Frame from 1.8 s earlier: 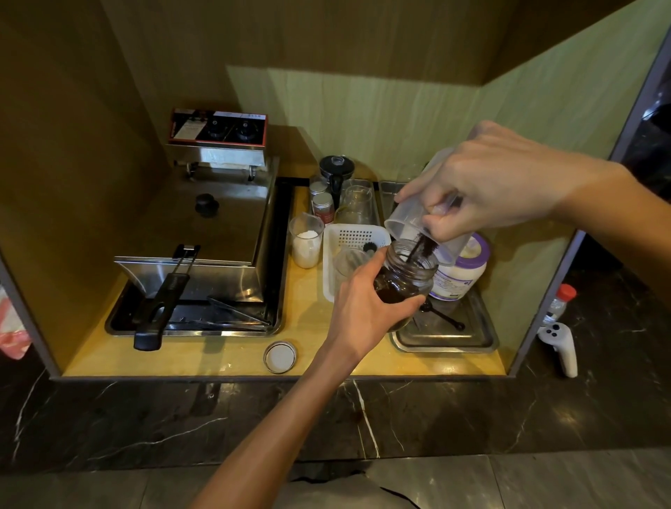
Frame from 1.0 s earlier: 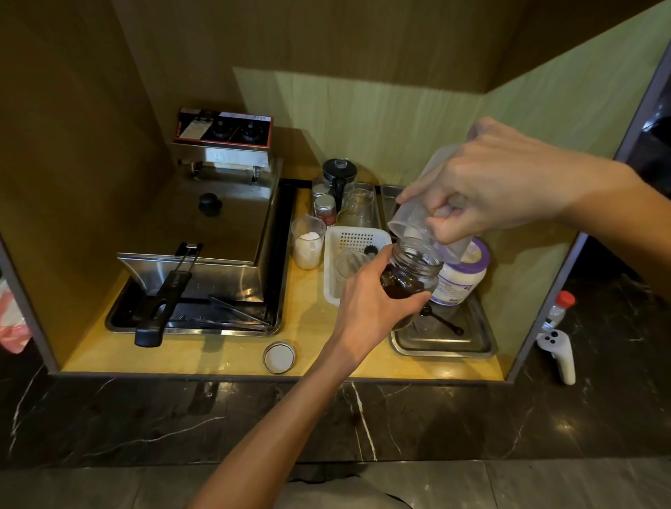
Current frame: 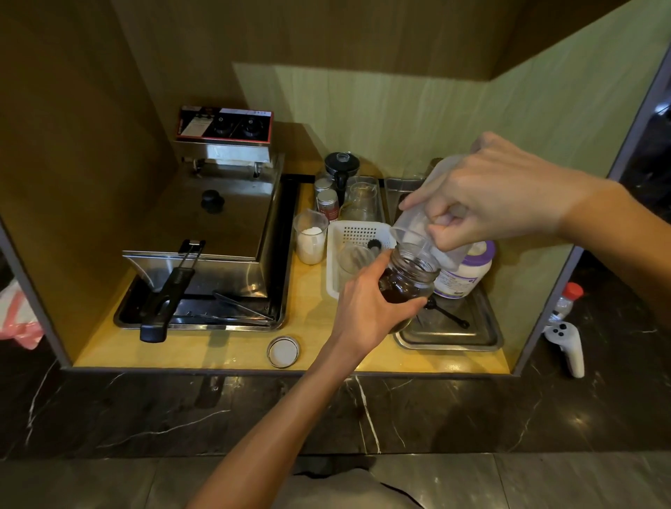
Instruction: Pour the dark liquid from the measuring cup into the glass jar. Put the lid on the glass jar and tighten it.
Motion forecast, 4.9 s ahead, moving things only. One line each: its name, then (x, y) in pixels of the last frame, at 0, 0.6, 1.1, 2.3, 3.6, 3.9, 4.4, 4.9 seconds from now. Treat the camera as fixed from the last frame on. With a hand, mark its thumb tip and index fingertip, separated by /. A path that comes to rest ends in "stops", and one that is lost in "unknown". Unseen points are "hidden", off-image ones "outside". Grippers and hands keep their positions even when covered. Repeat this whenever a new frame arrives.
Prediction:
clear plastic measuring cup: (432, 218) (460, 219) (456, 254) (424, 391) (402, 383) stops
glass jar with handle: (408, 276) (417, 277) (391, 275) (313, 383) (315, 386) stops
gold metal jar lid: (283, 352) (283, 352) (283, 352) (283, 352) (283, 352) (283, 352) (280, 350) (342, 340)
left hand: (424, 300)/(392, 247) (439, 299)/(403, 248) (405, 294)/(380, 252) (318, 415)/(309, 360) (322, 414)/(317, 362) (318, 415)/(308, 353) (316, 411)/(310, 361) (318, 411)/(317, 358)
right hand: (446, 224)/(476, 214) (464, 227)/(492, 217) (486, 243)/(485, 259) (453, 409)/(444, 403) (397, 325)/(390, 318) (294, 341)/(284, 327) (290, 362)/(260, 344) (346, 345)/(353, 339)

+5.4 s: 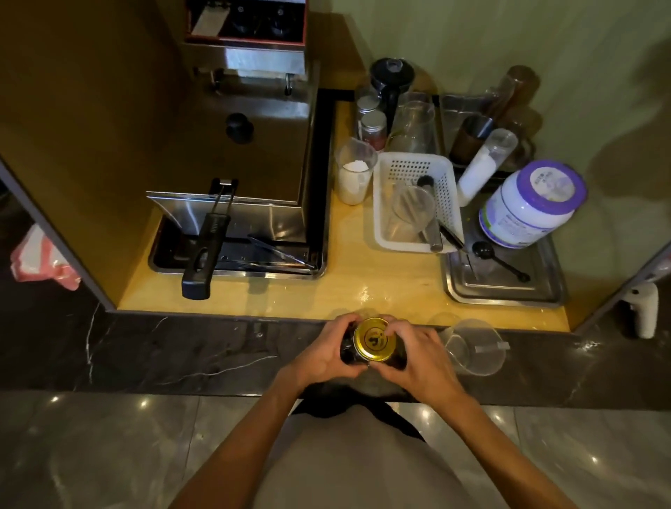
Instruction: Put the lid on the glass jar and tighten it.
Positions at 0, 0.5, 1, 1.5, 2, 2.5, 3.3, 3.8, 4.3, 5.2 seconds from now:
glass jar with handle: (369, 347) (366, 344) (366, 344) (356, 344) (361, 344) (351, 346) (351, 344) (347, 347) (345, 346) (371, 355)
gold metal jar lid: (374, 339) (373, 338) (374, 339) (368, 341) (372, 339) (366, 342) (364, 340) (362, 350) (360, 348) (372, 341)
left hand: (366, 370)/(363, 318) (357, 366)/(366, 319) (362, 365)/(369, 316) (363, 365)/(370, 321) (362, 365)/(372, 317) (364, 366)/(372, 323) (371, 356)/(368, 327) (359, 367)/(367, 331) (365, 348)/(375, 331) (353, 391)/(352, 343)
right hand: (372, 366)/(384, 333) (375, 364)/(367, 314) (363, 363)/(382, 321) (354, 359)/(366, 318) (365, 344)/(383, 299) (366, 365)/(348, 323) (354, 330)/(357, 319) (347, 352)/(331, 327) (348, 336)/(350, 331) (402, 359)/(349, 317)

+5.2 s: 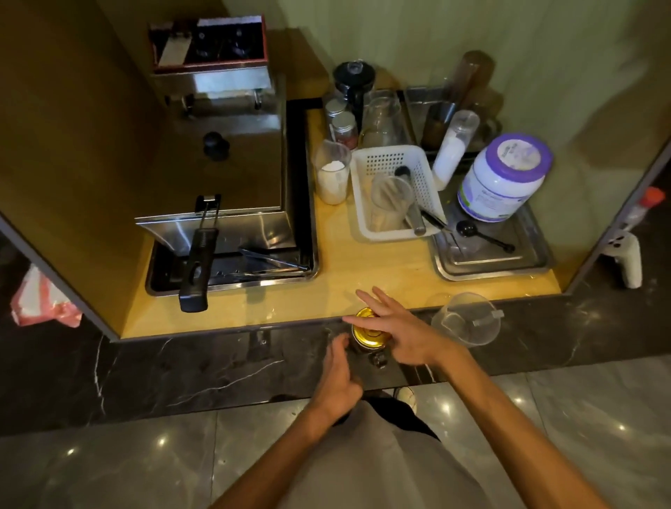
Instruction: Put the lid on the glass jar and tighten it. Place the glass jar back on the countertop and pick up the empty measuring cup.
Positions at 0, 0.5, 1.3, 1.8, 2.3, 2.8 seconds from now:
clear plastic measuring cup: (468, 320) (468, 320) (468, 320) (468, 320) (452, 315) (418, 267)
glass jar with handle: (370, 342) (373, 339) (357, 283) stops
gold metal jar lid: (369, 329) (374, 330) (356, 275) (351, 273) stops
left hand: (359, 382)/(353, 336) (382, 368)/(361, 309) (358, 308)/(349, 259) (334, 308)/(318, 281) (439, 310)/(444, 312) (410, 270)/(404, 269)
right hand: (401, 343)/(344, 309) (390, 346)/(388, 314) (382, 287)/(373, 271) (432, 281)/(424, 256) (482, 317)/(469, 297) (447, 273)/(434, 257)

